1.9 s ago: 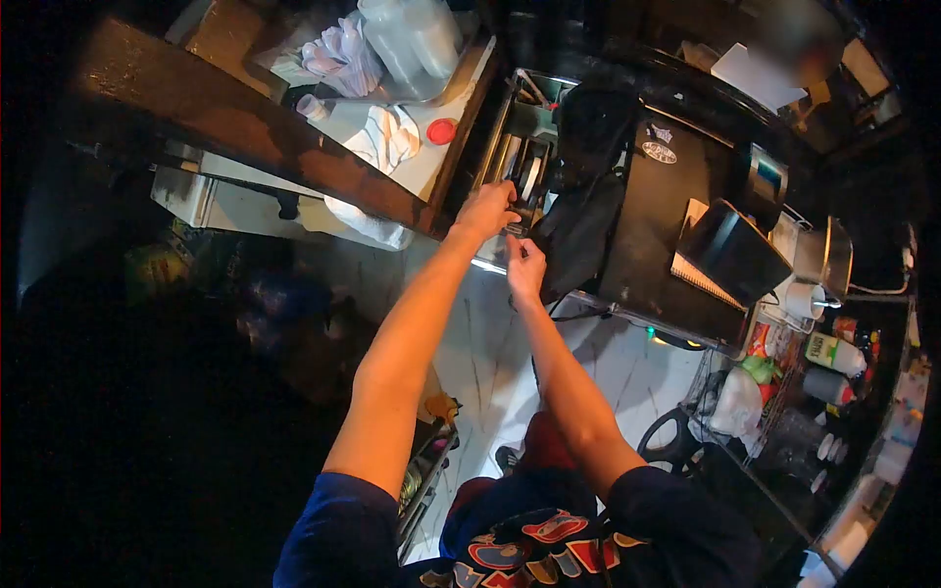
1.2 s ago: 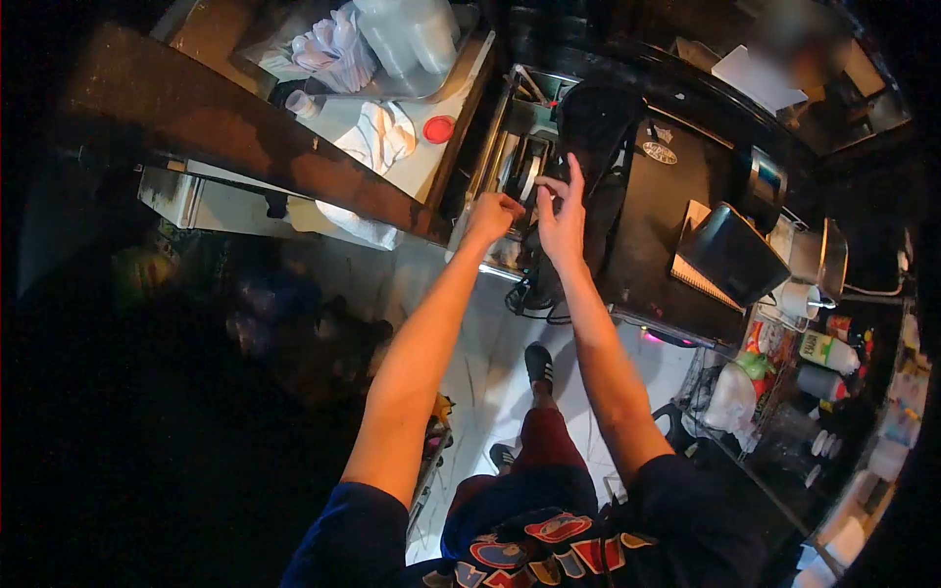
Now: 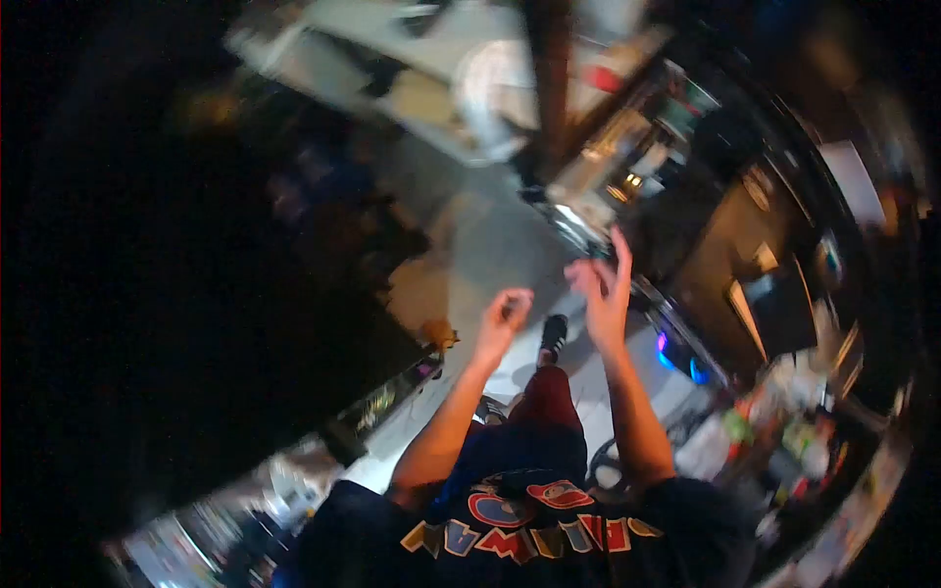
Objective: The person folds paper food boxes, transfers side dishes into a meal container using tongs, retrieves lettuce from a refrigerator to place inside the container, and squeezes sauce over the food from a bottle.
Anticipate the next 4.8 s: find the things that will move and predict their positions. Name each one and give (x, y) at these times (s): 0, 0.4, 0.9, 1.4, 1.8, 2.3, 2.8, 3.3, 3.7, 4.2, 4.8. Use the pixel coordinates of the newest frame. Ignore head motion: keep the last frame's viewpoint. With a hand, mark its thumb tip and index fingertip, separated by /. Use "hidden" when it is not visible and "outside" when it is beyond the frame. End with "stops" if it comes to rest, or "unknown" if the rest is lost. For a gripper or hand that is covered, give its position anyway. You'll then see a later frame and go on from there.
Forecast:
strip of clear tape: hidden hidden (317, 549) (265, 523) (261, 490) (264, 487) (270, 489) (264, 500) (263, 504) (261, 490) (264, 486)
strip of clear tape: hidden hidden (341, 552) (277, 537) hidden hidden hidden hidden hidden hidden hidden
left hand: (528, 303)/(530, 300) (385, 488)/(381, 477) (345, 556)/(341, 550) (278, 538)/(281, 537) (266, 501)/(263, 498) (268, 497)/(263, 494) (269, 497)/(264, 495) (259, 507)/(258, 502) (261, 506)/(259, 501) (264, 499)/(262, 495) (265, 498)/(258, 496)
right hand: (581, 270)/(609, 233) (380, 486)/(349, 450) (334, 555)/(315, 548) (277, 533)/(265, 522) (267, 498)/(260, 487) (269, 495)/(263, 484) (272, 494)/(269, 484) (264, 502)/(261, 489) (261, 502)/(256, 488) (267, 496)/(257, 484) (271, 494)/(261, 483)

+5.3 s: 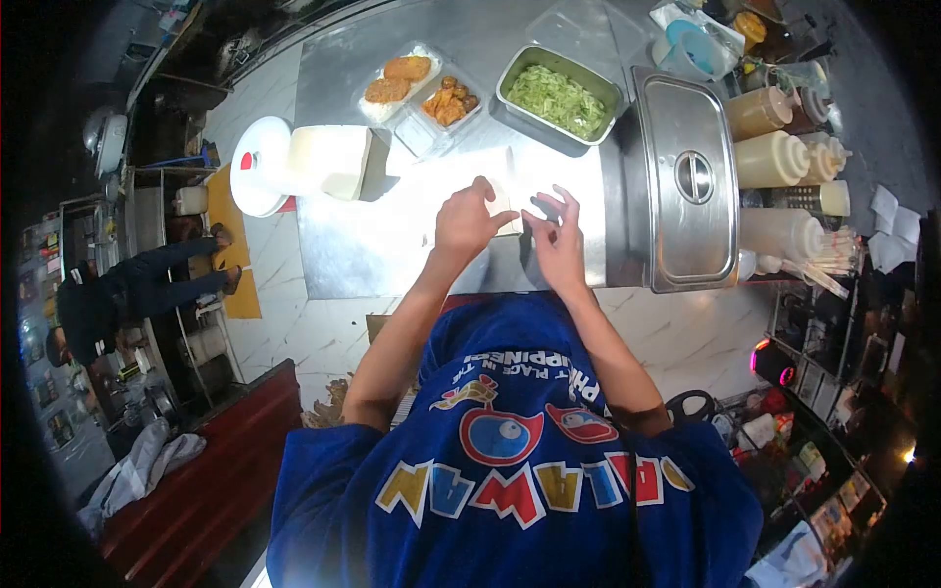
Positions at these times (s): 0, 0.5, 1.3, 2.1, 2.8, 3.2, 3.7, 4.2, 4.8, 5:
closed white paper food box: (468, 185) (462, 188) (422, 205) (422, 205) (435, 197) (441, 198) (442, 197) (454, 198) (456, 203) (461, 203)
strip of clear tape: hidden hidden (437, 270) (414, 234) (419, 229) (420, 227) (420, 231) (426, 234) (432, 248) hidden
left hand: (507, 218)/(486, 200) (495, 221)/(484, 202) (422, 267)/(420, 263) (409, 237)/(410, 234) (412, 232)/(413, 229) (414, 230)/(414, 229) (414, 229)/(419, 228) (413, 229)/(402, 221) (430, 259)/(419, 232) (431, 258)/(414, 230)
right hand: (539, 222)/(557, 188) (529, 223)/(548, 192) (442, 280)/(445, 266) (417, 245)/(416, 227) (423, 232)/(427, 213) (423, 231)/(431, 214) (430, 232)/(450, 224) (437, 227)/(451, 223) (450, 261)/(432, 236) (462, 273)/(457, 242)

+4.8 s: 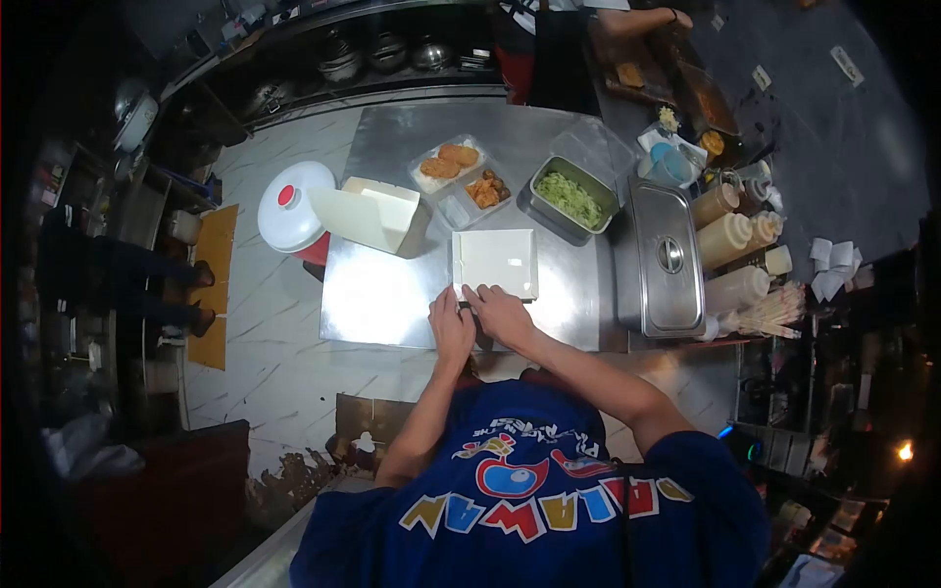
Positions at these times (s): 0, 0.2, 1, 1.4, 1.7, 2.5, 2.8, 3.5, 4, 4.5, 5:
closed white paper food box: (494, 263) (497, 265) (494, 262) (491, 264) (495, 262) (562, 276) (553, 270) (543, 262) stops
left hand: (460, 311)/(453, 286) (461, 310)/(450, 285) (480, 291)/(469, 255) (468, 275)/(462, 244) (471, 281)/(456, 250) (432, 273)/(423, 262) (445, 256)/(434, 246) (430, 200)/(423, 190) (507, 215)/(490, 200) (523, 410)/(528, 409) (656, 387)/(646, 385)
right hand: (481, 311)/(468, 288) (489, 323)/(487, 298) (516, 295)/(523, 256) (507, 279)/(520, 240) (532, 265)/(542, 243) (577, 289)/(578, 284) (557, 288)/(544, 287) (576, 399)/(569, 406) (580, 410)/(579, 418) (593, 415)/(588, 422) (612, 395)/(612, 394)

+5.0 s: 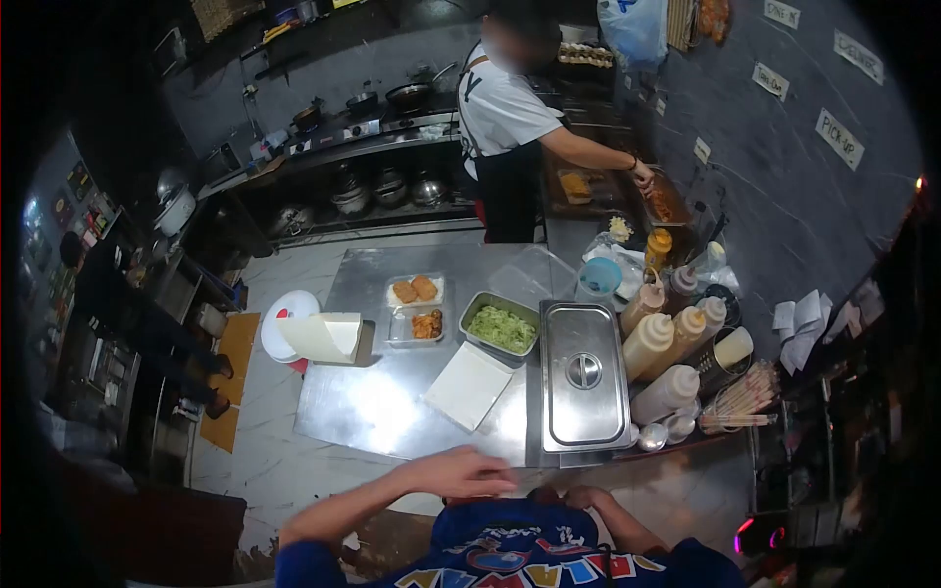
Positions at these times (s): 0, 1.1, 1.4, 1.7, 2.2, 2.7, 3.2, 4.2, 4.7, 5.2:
closed white paper food box: (469, 385) (469, 385) (469, 385) (469, 384) (450, 406) (358, 266) (356, 282) stops
clear meal tray with rice and cutlets: (416, 309) (416, 309) (416, 309) (416, 309) (416, 309) (416, 309) (416, 309) (410, 353) (407, 379) (397, 385)
steel pan lid: (584, 373) (584, 373) (584, 373) (584, 373) (584, 373) (584, 373) (584, 373) (584, 373) (578, 374) (586, 351)
left hand: (503, 492)/(506, 492) (463, 419)/(473, 478) (371, 342)/(395, 352) (411, 343)/(420, 358) (414, 404)/(407, 390) (345, 347)/(298, 346) (309, 346)/(295, 334) (369, 373)/(370, 358) (367, 395)/(367, 387) (354, 399)/(356, 392)
right hand: (560, 508)/(563, 508) (464, 433)/(447, 437) (506, 426)/(498, 434) (477, 406)/(494, 404) (450, 407)/(469, 404) (350, 262)/(364, 262) (349, 292)/(364, 291) (465, 380)/(464, 379) (576, 365)/(588, 359) (574, 344)/(581, 333)

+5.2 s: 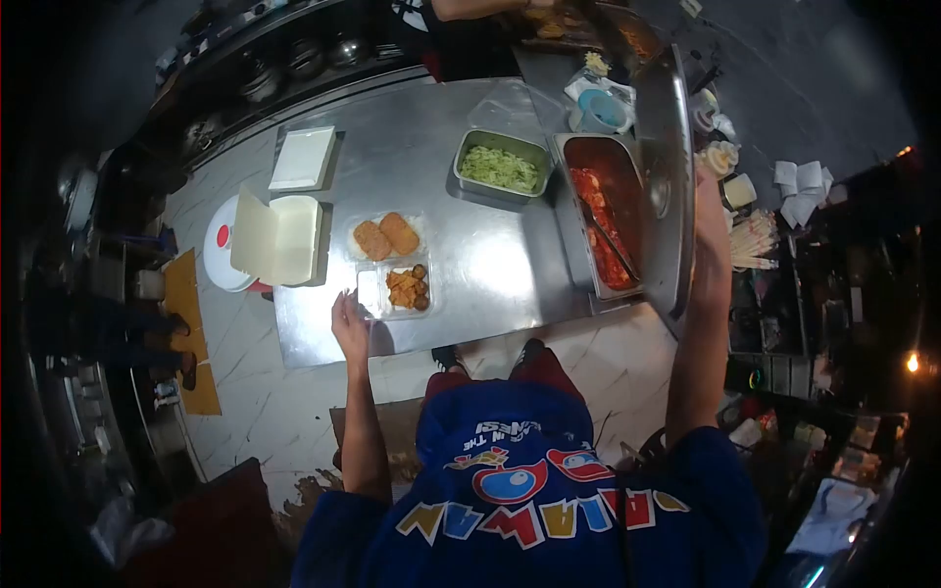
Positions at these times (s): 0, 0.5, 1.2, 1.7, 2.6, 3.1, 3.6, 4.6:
steel pan lid: (666, 188) (497, 287) (494, 279) (505, 270) (508, 264) (530, 276) (531, 258) (526, 236)
metal tongs: (612, 244) (612, 244) (612, 244) (607, 226) (618, 242) (613, 240) (609, 225) (644, 233)
left hand: (347, 300)/(344, 290) (341, 311)/(341, 298) (364, 331)/(359, 320) (371, 328)/(370, 324) (469, 350)/(480, 350) (497, 320)/(516, 312) (477, 280)/(495, 265) (444, 252)/(465, 222)
right hand: (652, 180)/(650, 168) (520, 267)/(508, 270) (533, 255)/(531, 256) (621, 241)/(627, 232) (641, 255)/(651, 244) (643, 255)/(649, 243) (630, 237)/(638, 232) (671, 259)/(669, 251)

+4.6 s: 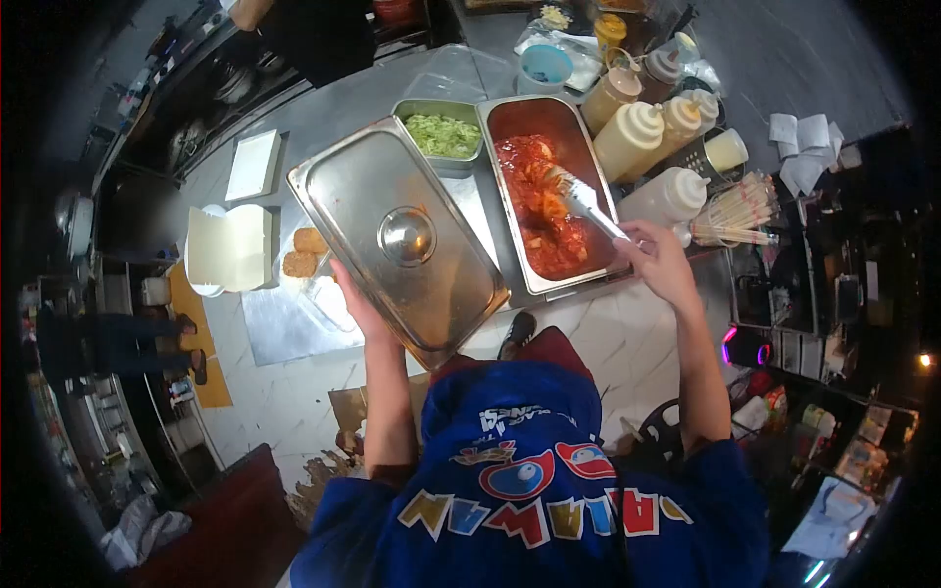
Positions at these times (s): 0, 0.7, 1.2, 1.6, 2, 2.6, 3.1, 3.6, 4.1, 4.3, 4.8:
steel pan lid: (401, 238) (407, 231) (412, 236) (409, 230) (412, 226) (404, 225) (432, 193) (344, 273) (238, 366) (235, 366) (221, 369)
metal tongs: (591, 209) (565, 224) (561, 213) (590, 217) (591, 213) (582, 211) (628, 177) (458, 268) (343, 301) (339, 312) (332, 305)
portion of red kimchi: hidden hidden hidden hidden hidden (536, 192) (558, 145) (346, 274) (294, 307) (297, 319) (295, 316)
left hand: (329, 262)/(358, 225) (326, 248)/(360, 211) (335, 253)/(366, 220) (332, 248)/(363, 215) (338, 242)/(372, 212) (335, 235)/(373, 208) (356, 195)/(404, 172) (298, 284)/(333, 260) (235, 378)/(249, 349) (234, 380)/(249, 352) (225, 386)/(238, 361)
right hand: (618, 242)/(619, 232) (598, 244)/(604, 235) (583, 226)/(587, 218) (617, 236)/(620, 225) (617, 228)/(625, 222) (601, 226)/(609, 223) (660, 223)/(665, 227) (484, 309)/(491, 291) (347, 325)/(358, 315) (342, 330)/(351, 319) (334, 327)/(346, 321)

